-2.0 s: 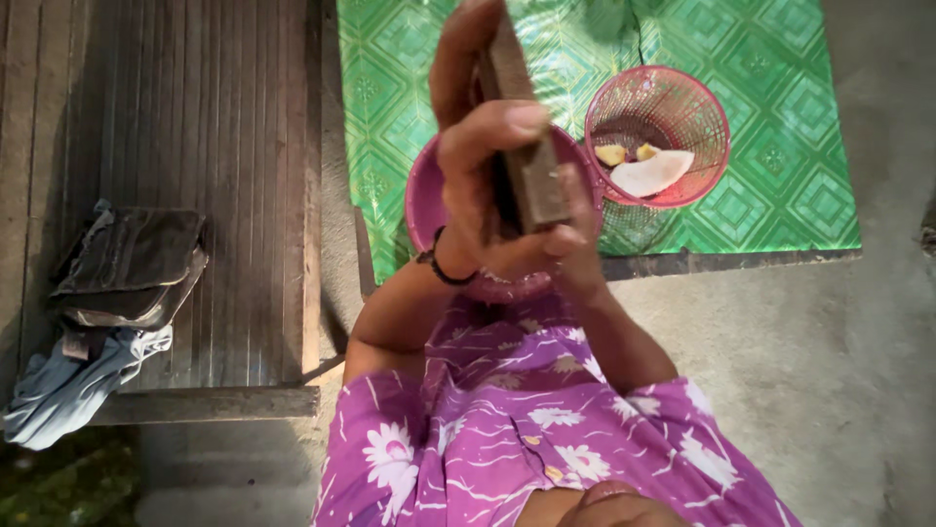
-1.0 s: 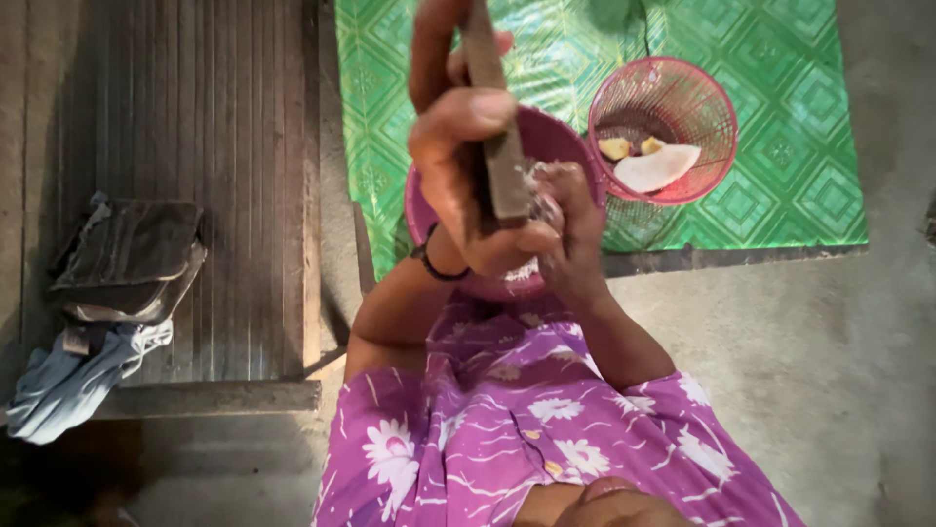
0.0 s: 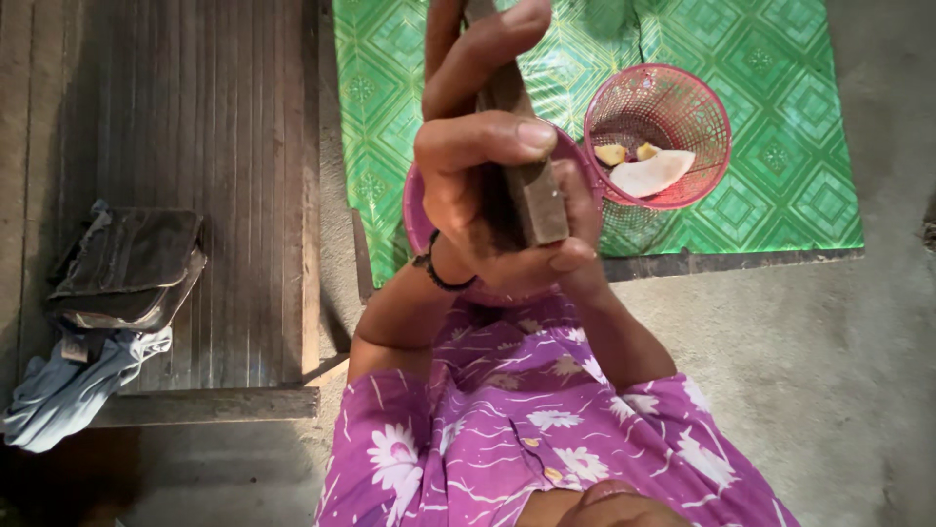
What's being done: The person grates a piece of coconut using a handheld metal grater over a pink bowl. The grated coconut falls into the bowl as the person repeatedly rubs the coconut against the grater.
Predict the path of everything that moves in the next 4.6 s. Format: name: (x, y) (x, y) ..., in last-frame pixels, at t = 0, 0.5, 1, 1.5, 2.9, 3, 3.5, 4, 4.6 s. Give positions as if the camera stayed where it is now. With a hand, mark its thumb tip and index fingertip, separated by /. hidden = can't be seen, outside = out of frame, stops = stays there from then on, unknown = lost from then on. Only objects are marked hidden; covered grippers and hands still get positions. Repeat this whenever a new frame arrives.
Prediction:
wooden-handled metal grater: (518, 129) (464, 141) (479, 130) (488, 133) (494, 134) (470, 134) (506, 124) (478, 133) (462, 143)
left hand: (587, 247)/(531, 123) (516, 254)/(458, 127) (534, 247)/(505, 133) (539, 260)/(515, 149) (541, 256)/(517, 143) (519, 253)/(490, 146) (552, 245)/(529, 130) (538, 264)/(507, 150) (506, 266)/(476, 161)
right hand: (553, 167)/(536, 170) (528, 187)/(522, 187) (533, 197)/(525, 187) (549, 218)/(537, 205) (522, 246)/(538, 214) (537, 215)/(528, 197) (550, 217)/(549, 201) (532, 193)/(525, 200) (526, 195)/(522, 196)

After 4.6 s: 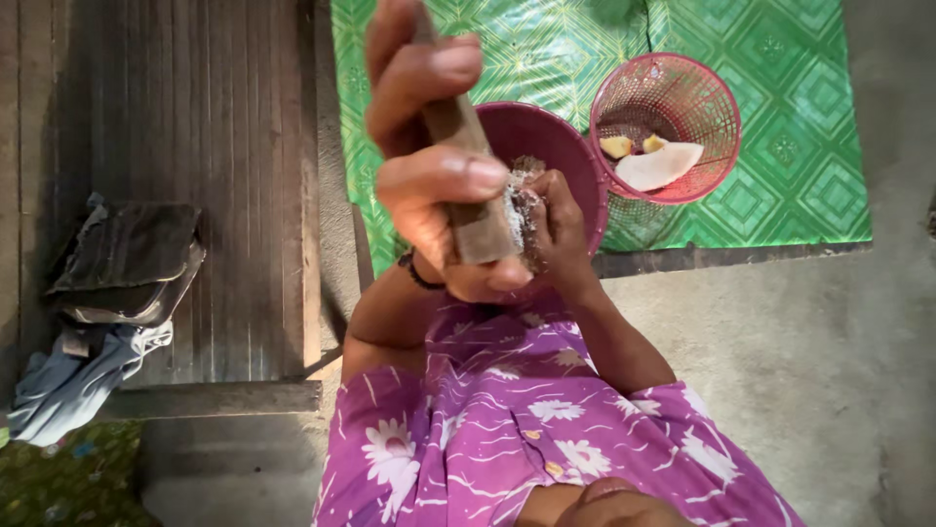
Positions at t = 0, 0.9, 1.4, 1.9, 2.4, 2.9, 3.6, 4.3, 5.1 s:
wooden-handled metal grater: (468, 151) (516, 140) (478, 151) (482, 145) (516, 130) (495, 136) (484, 143) (474, 148) (472, 147)
left hand: (514, 277)/(483, 171) (586, 279)/(558, 131) (546, 272)/(513, 160) (536, 271)/(502, 171) (575, 265)/(550, 141) (559, 264)/(539, 147) (544, 268)/(516, 151) (540, 269)/(507, 161) (538, 267)/(510, 158)
right hand: (530, 191)/(525, 192) (563, 189)/(539, 165) (533, 186)/(524, 170) (546, 220)/(539, 211) (558, 181)/(534, 179) (556, 168)/(523, 153) (528, 181)/(522, 182) (531, 196)/(528, 194) (523, 180)/(517, 181)

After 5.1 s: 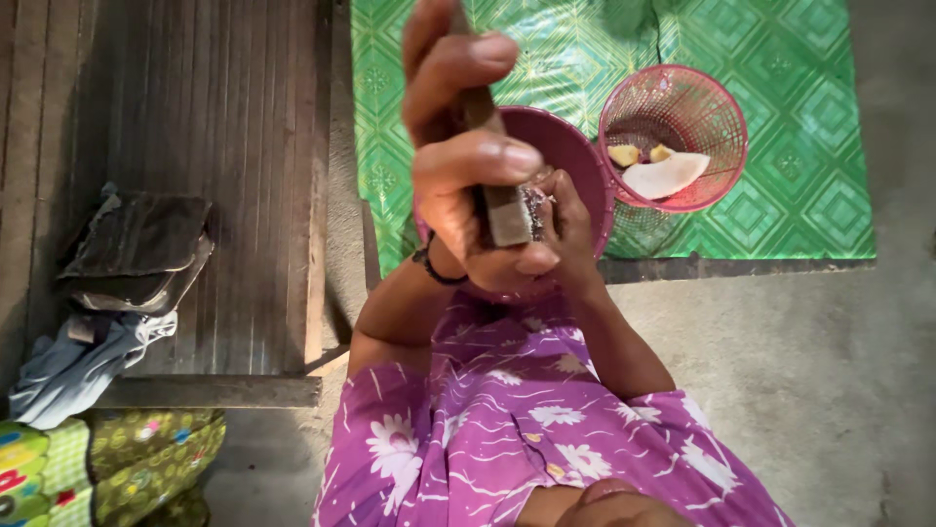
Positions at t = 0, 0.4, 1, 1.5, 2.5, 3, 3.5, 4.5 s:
wooden-handled metal grater: (491, 135) (508, 130) (528, 118) (500, 133) (487, 137) (475, 143) (494, 134) (462, 151)
left hand: (549, 256)/(527, 146) (563, 253)/(536, 143) (568, 247)/(553, 127) (552, 255)/(532, 147) (526, 250)/(493, 143) (507, 247)/(466, 144) (529, 250)/(506, 145) (496, 250)/(460, 149)
right hand: (534, 182)/(528, 182) (550, 207)/(547, 199) (532, 231)/(552, 194) (539, 191)/(532, 191) (537, 168)/(534, 185) (543, 184)/(536, 194) (559, 188)/(548, 201) (543, 198)/(535, 213)

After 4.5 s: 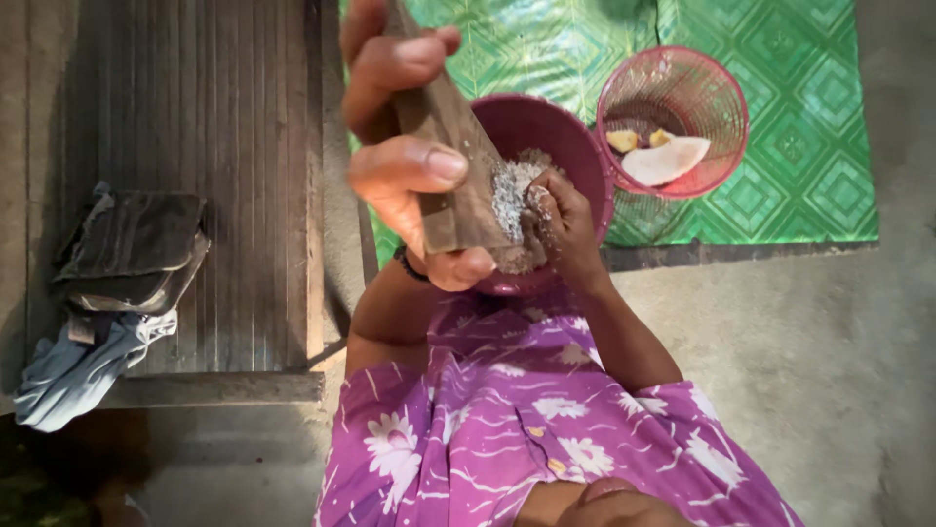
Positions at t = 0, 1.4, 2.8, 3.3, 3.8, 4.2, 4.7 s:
wooden-handled metal grater: (452, 149) (460, 136) (471, 131) (468, 126) (497, 123) (481, 132) (468, 124)
small coconut piece: (531, 217) (528, 212) (534, 204) (532, 202) (538, 194) (534, 198) (531, 202)
left hand: (490, 250)/(450, 148) (502, 250)/(473, 148) (525, 250)/(493, 145) (517, 240)/(484, 135) (554, 239)/(523, 128) (539, 259)/(509, 145) (526, 237)/(491, 130)
right hand: (539, 189)/(531, 204) (536, 182)/(531, 194) (538, 178)/(530, 180) (539, 179)/(533, 181) (556, 173)/(546, 182) (531, 159)/(518, 142) (533, 167)/(528, 174)

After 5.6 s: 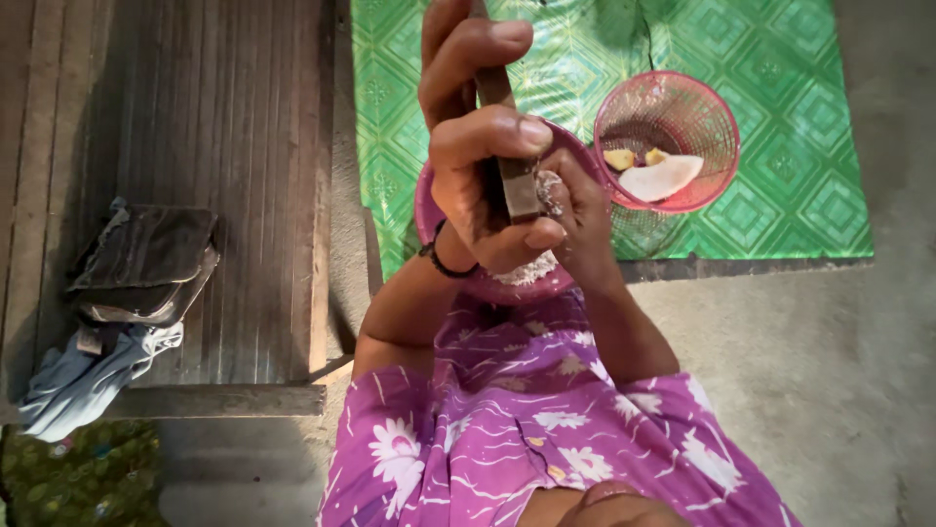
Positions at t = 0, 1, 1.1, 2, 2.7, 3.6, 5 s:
wooden-handled metal grater: (505, 120) (475, 127) (477, 131) (513, 124) (513, 121) (488, 135) (474, 139)
left hand: (552, 238)/(527, 131) (523, 235)/(493, 135) (530, 248)/(502, 145) (565, 246)/(540, 136) (562, 237)/(537, 126) (534, 254)/(506, 156) (513, 243)/(483, 143)
right hand: (548, 179)/(540, 189) (532, 180)/(526, 184) (532, 180)/(527, 188) (538, 222)/(545, 204) (552, 195)/(547, 203) (542, 194)/(533, 197) (534, 191)/(526, 193)

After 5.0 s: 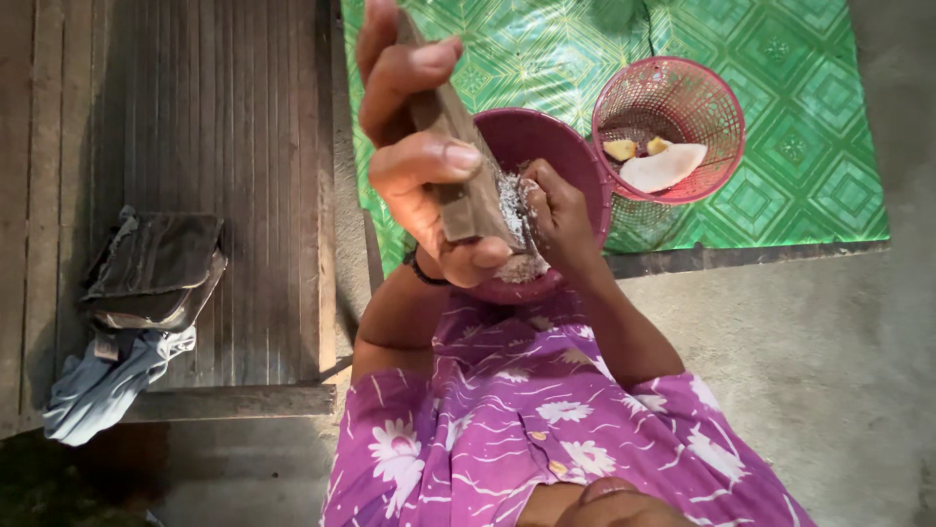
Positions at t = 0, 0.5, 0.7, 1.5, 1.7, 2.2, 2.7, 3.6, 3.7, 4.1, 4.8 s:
wooden-handled metal grater: (458, 146) (482, 127) (463, 136) (455, 144) (457, 138) (454, 140) (464, 142) (449, 150) (447, 146) (462, 143) (460, 140)
left hand: (503, 250)/(467, 151) (537, 237)/(508, 136) (518, 244)/(481, 147) (501, 250)/(469, 155) (513, 250)/(482, 152) (509, 246)/(474, 148) (520, 248)/(480, 147) (490, 250)/(448, 151) (502, 242)/(458, 150) (513, 252)/(478, 156) (516, 238)/(477, 143)
right hand: (532, 188)/(525, 190) (550, 196)/(540, 201) (537, 187)/(532, 190) (534, 189)/(529, 184) (534, 183)/(526, 188) (532, 183)/(525, 185) (538, 187)/(531, 193) (537, 200)/(527, 194) (535, 194)/(529, 196) (542, 198)/(534, 204) (539, 192)/(529, 194)

